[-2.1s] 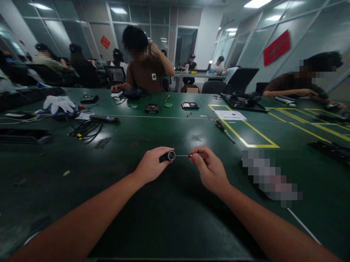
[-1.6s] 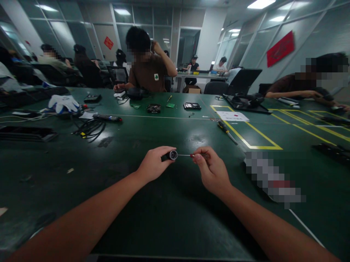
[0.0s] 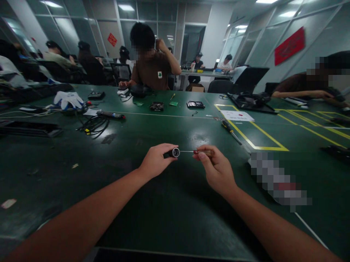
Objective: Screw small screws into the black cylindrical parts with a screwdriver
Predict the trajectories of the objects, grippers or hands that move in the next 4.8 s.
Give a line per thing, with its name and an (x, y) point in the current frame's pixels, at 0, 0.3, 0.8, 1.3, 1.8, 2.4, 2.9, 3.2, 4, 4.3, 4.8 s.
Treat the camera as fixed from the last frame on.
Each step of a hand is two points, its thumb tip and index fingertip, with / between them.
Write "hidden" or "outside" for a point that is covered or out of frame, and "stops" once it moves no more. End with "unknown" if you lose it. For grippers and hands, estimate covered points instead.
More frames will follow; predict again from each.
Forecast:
right hand: (199, 152)/(196, 149) (199, 154)/(195, 152) (198, 155)/(196, 151) (198, 155)/(195, 152) (196, 158)/(193, 153) (196, 157)/(194, 154) (197, 156)/(195, 153) (193, 162)/(189, 157) (197, 150)/(196, 149) stops

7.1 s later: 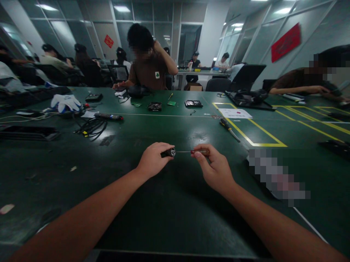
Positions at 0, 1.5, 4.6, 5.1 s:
right hand: (195, 152)/(193, 150) (192, 153)/(193, 141) (190, 153)/(188, 146) (198, 142)/(195, 143)

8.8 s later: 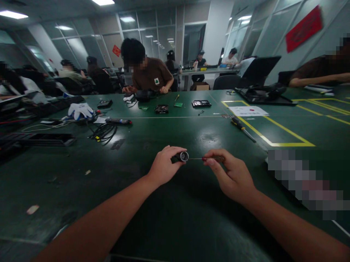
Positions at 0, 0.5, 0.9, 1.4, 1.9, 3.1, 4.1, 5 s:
small red-handled screwdriver: (206, 159) (208, 158) (205, 159) (206, 159) (205, 158) (207, 156) (210, 152) (206, 157)
right hand: (208, 159)/(204, 157) (210, 159)/(206, 156) (207, 160)/(204, 157) (208, 160)/(205, 157) (207, 159)/(204, 156) (211, 149)/(206, 150) (217, 143)/(213, 148) (207, 154)/(204, 155)

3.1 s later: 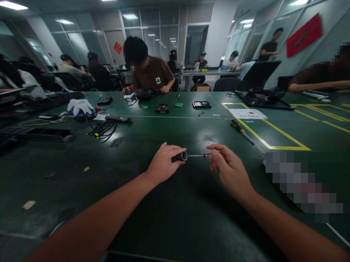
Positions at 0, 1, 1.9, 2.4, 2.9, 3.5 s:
black cylindrical connector: (180, 156) (180, 155) (179, 156) (178, 155) (170, 155) (170, 159)
left hand: (183, 161)/(187, 150) (182, 158)/(186, 148) (179, 157)/(186, 152) (177, 157)/(184, 149) (171, 158)/(174, 153) (177, 165)/(174, 161)
right hand: (211, 149)/(206, 150) (217, 143)/(213, 148) (207, 154)/(204, 155) stops

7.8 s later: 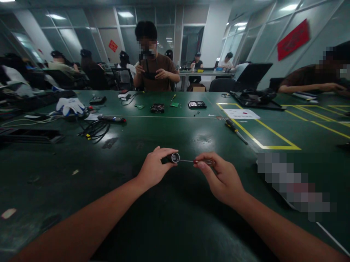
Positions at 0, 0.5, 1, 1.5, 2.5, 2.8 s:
right hand: (200, 162)/(196, 159) (202, 161)/(198, 158) (200, 161)/(197, 159) (199, 161)/(196, 159) (202, 153)/(199, 154) (198, 157)/(196, 157)

